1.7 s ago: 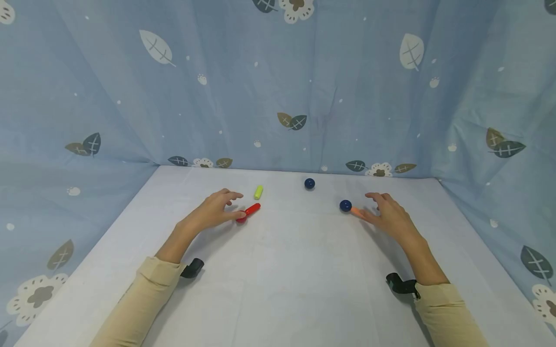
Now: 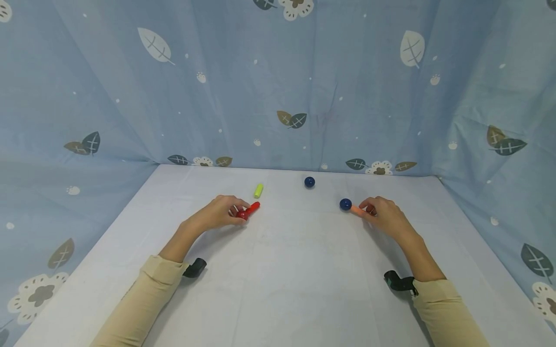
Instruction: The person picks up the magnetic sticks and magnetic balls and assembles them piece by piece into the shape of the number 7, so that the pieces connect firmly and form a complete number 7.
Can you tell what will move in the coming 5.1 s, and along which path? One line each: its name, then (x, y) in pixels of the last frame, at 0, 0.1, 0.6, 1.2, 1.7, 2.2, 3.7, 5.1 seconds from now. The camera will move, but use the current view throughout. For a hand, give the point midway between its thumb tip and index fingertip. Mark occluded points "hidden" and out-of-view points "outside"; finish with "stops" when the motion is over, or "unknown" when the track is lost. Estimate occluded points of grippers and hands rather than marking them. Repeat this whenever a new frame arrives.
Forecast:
red magnetic stick with red ball: (249, 210) (249, 210) (250, 210) (255, 209) (260, 207) (269, 204) (283, 195) (286, 193)
left hand: (245, 218) (245, 217) (244, 216) (245, 215) (251, 211) (261, 207) (274, 197) (277, 192)

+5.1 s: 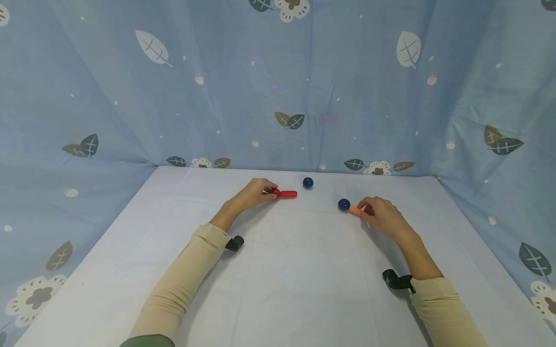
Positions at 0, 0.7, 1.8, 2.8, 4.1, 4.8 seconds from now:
right hand: (357, 213) (358, 214) (345, 197) (318, 194) (308, 181) (305, 180)

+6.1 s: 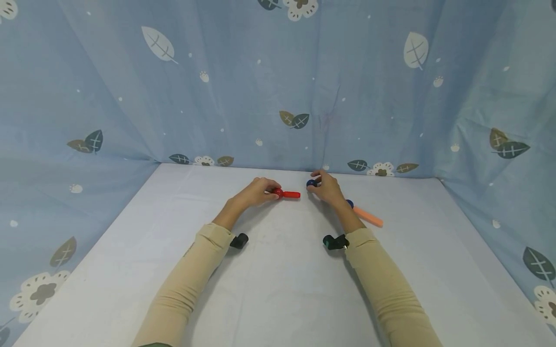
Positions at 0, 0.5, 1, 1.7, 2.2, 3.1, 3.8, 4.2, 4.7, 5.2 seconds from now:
blue magnetic ball: (311, 184) (312, 184) (313, 185) (314, 185) (314, 186) (316, 188) (316, 193) (315, 196) stops
right hand: (309, 181) (309, 182) (310, 182) (311, 183) (311, 184) (314, 187) (313, 193) (312, 195) stops

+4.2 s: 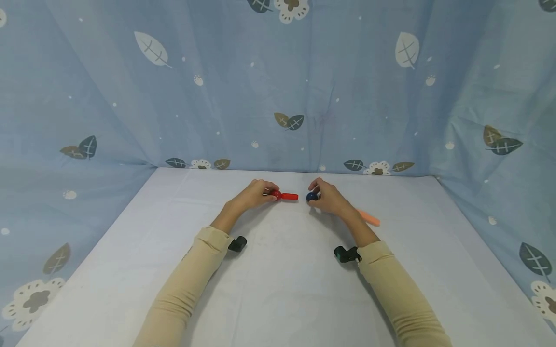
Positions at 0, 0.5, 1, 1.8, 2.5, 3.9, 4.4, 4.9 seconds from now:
right hand: (308, 196) (307, 197) (307, 198) (304, 198) (302, 198) (310, 194) (317, 193) (324, 196)

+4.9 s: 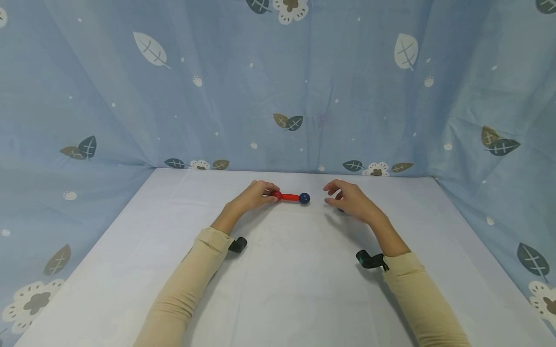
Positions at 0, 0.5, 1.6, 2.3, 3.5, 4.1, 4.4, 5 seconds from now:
orange magnetic stick with blue ball: (352, 214) (352, 214) (352, 214) (352, 214) (346, 209) (339, 211) (335, 212) (330, 213)
right hand: (323, 196) (332, 199) (348, 202) (350, 208) (353, 212) (348, 214) (344, 214) (338, 214)

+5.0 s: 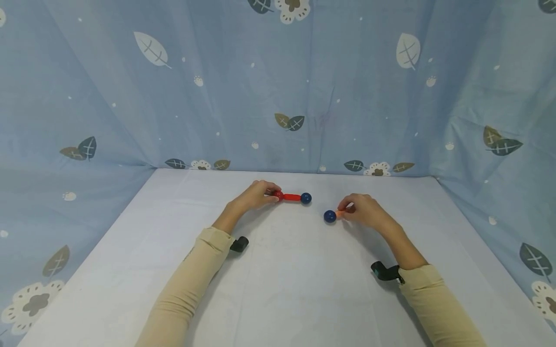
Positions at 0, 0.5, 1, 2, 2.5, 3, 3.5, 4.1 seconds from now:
left hand: (278, 196) (278, 196) (278, 197) (278, 197) (278, 197) (274, 191) (259, 186) (255, 191)

